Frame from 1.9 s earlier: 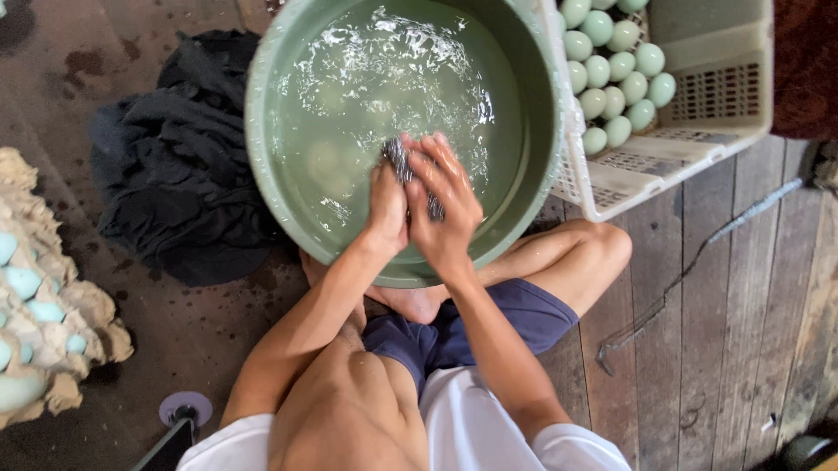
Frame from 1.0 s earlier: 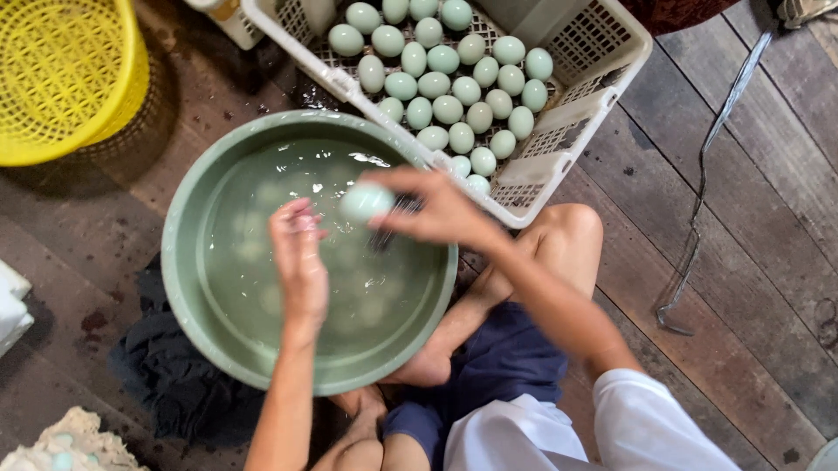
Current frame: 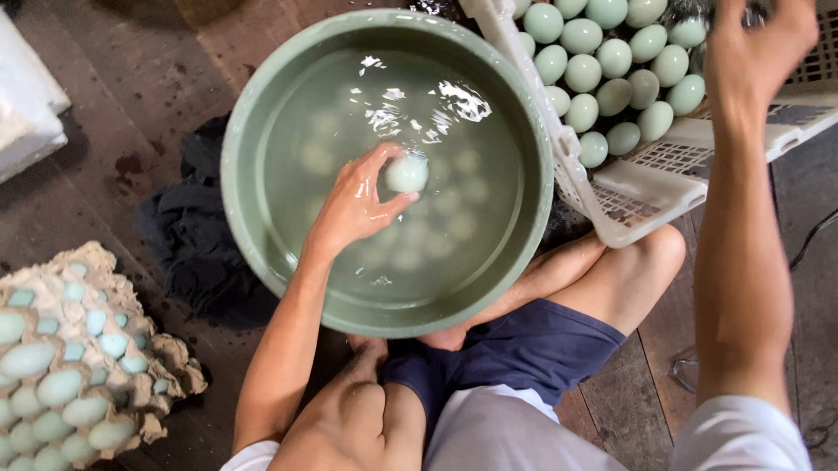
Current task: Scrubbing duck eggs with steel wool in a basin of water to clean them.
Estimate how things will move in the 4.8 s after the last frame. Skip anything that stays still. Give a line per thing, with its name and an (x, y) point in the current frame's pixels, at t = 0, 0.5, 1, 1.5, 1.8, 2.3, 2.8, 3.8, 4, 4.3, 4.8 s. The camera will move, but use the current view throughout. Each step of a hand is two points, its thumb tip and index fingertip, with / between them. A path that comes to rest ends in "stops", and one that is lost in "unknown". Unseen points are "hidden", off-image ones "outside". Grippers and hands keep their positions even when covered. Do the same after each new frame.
steel wool scrubber: (459, 199) (446, 199) (443, 204) (349, 263) (354, 247) (351, 227) (343, 225) (333, 243) (343, 235) (377, 217) (423, 207)
pale green duck egg: (580, 66) (643, 14) stops
pale green duck egg: (407, 173) (395, 253) (374, 233) hidden hidden hidden (381, 239) (372, 248) (401, 228) (386, 250) (358, 232)
left hand: (410, 201)/(400, 161) (411, 270)/(405, 225) (360, 228)/(383, 203) (371, 221)/(388, 206) (363, 206)/(378, 215) (367, 205)/(382, 214) (362, 205)/(376, 214) (361, 203)/(386, 195) (389, 201)/(408, 197) (361, 208)/(395, 196) (359, 212)/(365, 201)

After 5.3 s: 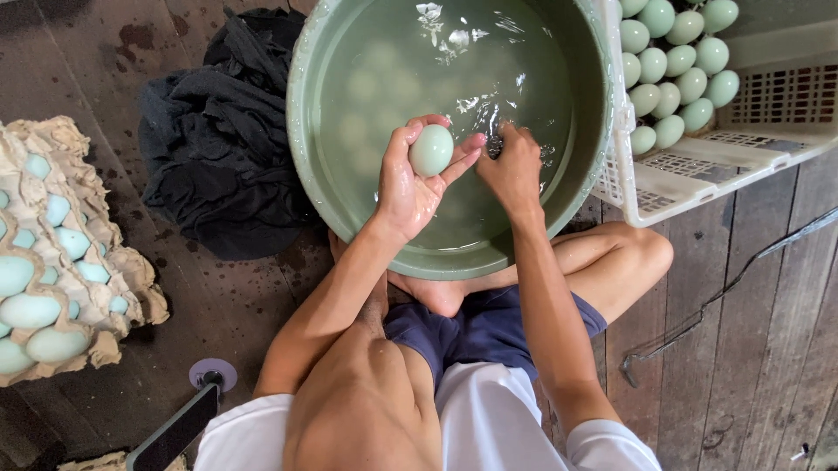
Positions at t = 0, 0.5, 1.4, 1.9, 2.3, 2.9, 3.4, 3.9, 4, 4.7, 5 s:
steel wool scrubber: (495, 144) (428, 131) (438, 112) (427, 127) (419, 140) (424, 132) (478, 138) (483, 155) (463, 160) (433, 165) (441, 159)
pale green duck egg: (431, 150) (425, 162) (430, 150) (426, 165) (417, 172) (423, 168) (439, 165) (437, 145) (444, 130) hidden hidden
left hand: (418, 118)/(442, 120) (416, 130)/(426, 130) (423, 111)/(442, 106) (413, 111)/(437, 95) (412, 124)/(432, 113) (417, 123)/(437, 113) (431, 121)/(454, 104) (437, 108)/(444, 115) (431, 102)/(454, 113) (426, 131)/(444, 133) (430, 127)/(449, 136)
right hand: (481, 144)/(491, 126) (428, 136)/(422, 117) (453, 121)/(443, 97) (437, 140)/(426, 124) (437, 146)/(423, 120) (440, 144)/(435, 121) (496, 130)/(489, 109) (498, 138)/(478, 128) (484, 156)/(466, 132) (446, 156)/(442, 137) (441, 164)/(437, 144)

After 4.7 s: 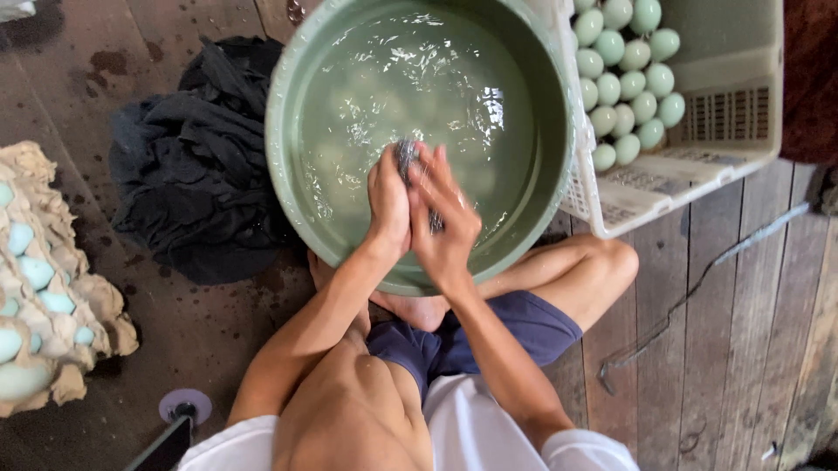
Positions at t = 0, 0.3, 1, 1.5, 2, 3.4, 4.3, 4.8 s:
steel wool scrubber: (415, 177) (424, 171) (501, 135) (421, 147) (417, 148) (414, 147) (409, 167) (485, 141)
left hand: (408, 143)/(425, 145) (411, 139)/(430, 148) (422, 136)/(435, 145) (402, 151)/(415, 156) (399, 152)/(411, 164) (393, 146)/(416, 144) (383, 148)/(410, 160) (421, 132)/(430, 144)
right hand: (428, 168)/(424, 150) (423, 175)/(419, 157) (495, 123)/(502, 116) (419, 154)/(413, 138) (424, 154)/(415, 138) (416, 159)/(414, 138) (419, 175)/(418, 154) (472, 161)/(497, 120)

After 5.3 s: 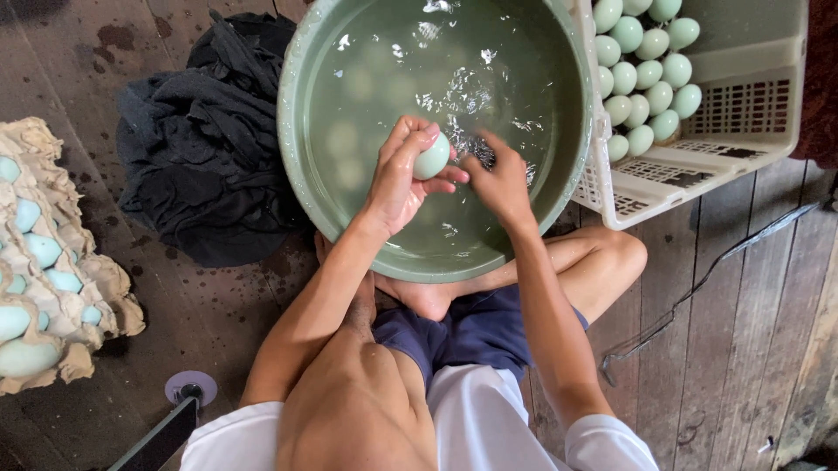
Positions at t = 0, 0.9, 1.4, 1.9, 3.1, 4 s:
steel wool scrubber: (482, 152) (433, 138) (418, 148) (424, 167) (429, 138) (478, 134)
left hand: (434, 124)/(434, 129) (417, 131)/(436, 125) (411, 140)/(427, 131) (413, 139)/(435, 147) (418, 126)/(442, 132) (405, 118)/(430, 132)
right hand: (475, 155)/(479, 127) (437, 152)/(430, 132) (427, 174)/(418, 155) (434, 168)/(426, 151) (439, 149)/(430, 132) (485, 126)/(478, 111)

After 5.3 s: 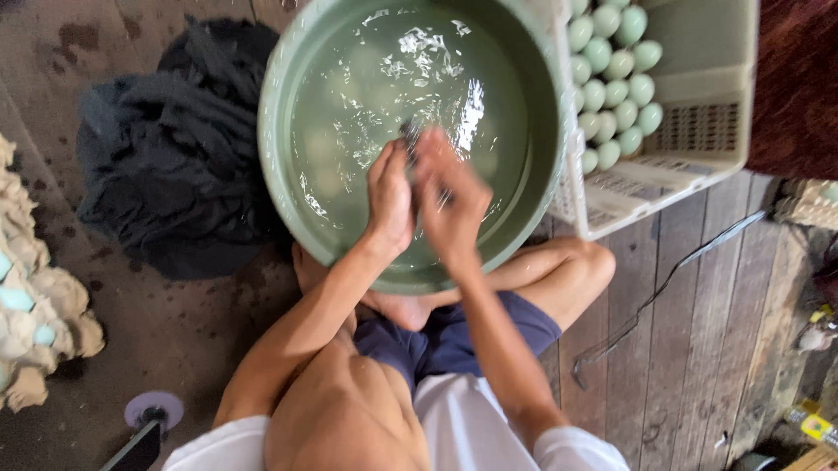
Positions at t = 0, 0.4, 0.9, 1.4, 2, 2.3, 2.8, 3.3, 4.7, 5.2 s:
steel wool scrubber: (416, 147) (477, 131) (412, 143) (408, 156) (480, 126) (459, 163) (485, 143) (416, 144) (460, 163) (405, 153)
pale green duck egg: hidden (411, 146) hidden hidden (409, 165) (401, 165) (402, 165) (403, 177) (402, 165) (393, 168)
left hand: (405, 139)/(419, 142) (393, 112)/(406, 122) (388, 132)/(411, 136) (388, 139)/(402, 143) (382, 129)/(397, 144) (388, 128)/(395, 144) (393, 135)/(410, 136) (399, 154)/(412, 158) (396, 132)/(410, 138) (393, 143)/(409, 146)
right hand: (428, 147)/(421, 136) (470, 128)/(492, 99) (418, 149)/(414, 125) (406, 161)/(402, 144) (480, 115)/(477, 100) (465, 132)/(447, 137) (478, 144)/(485, 122) (420, 150)/(410, 136) (449, 160)/(460, 135) (413, 163)/(406, 142)

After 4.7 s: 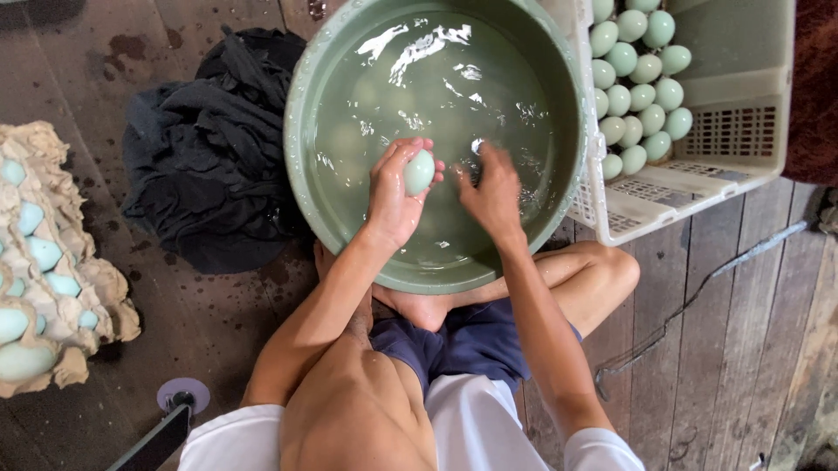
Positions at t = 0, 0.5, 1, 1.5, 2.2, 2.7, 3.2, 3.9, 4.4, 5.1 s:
steel wool scrubber: (475, 170) (420, 160) (451, 157) (477, 173) (464, 206) (438, 169) (495, 151) (417, 184) (459, 186) hidden
pale green duck egg: (418, 171) (409, 175) (418, 172) (434, 158) (444, 174) (435, 173) (426, 171) (419, 173) (414, 174) (643, 131)
left hand: (412, 139)/(425, 145) (410, 150)/(425, 153) (412, 142)/(422, 141) (430, 126)/(443, 133) (432, 132)/(458, 154) (419, 142)/(445, 150) (413, 132)/(426, 151) (399, 145)/(422, 152) (390, 138)/(409, 152) (415, 185)/(403, 148)
right hand: (465, 167)/(476, 142) (427, 169)/(420, 149) (464, 160)/(459, 145) (474, 172)/(476, 150) (455, 217)/(471, 189) (439, 178)/(434, 168) (498, 136)/(497, 117) (414, 176)/(407, 163) (433, 183)/(443, 157) (621, 137)/(648, 136)

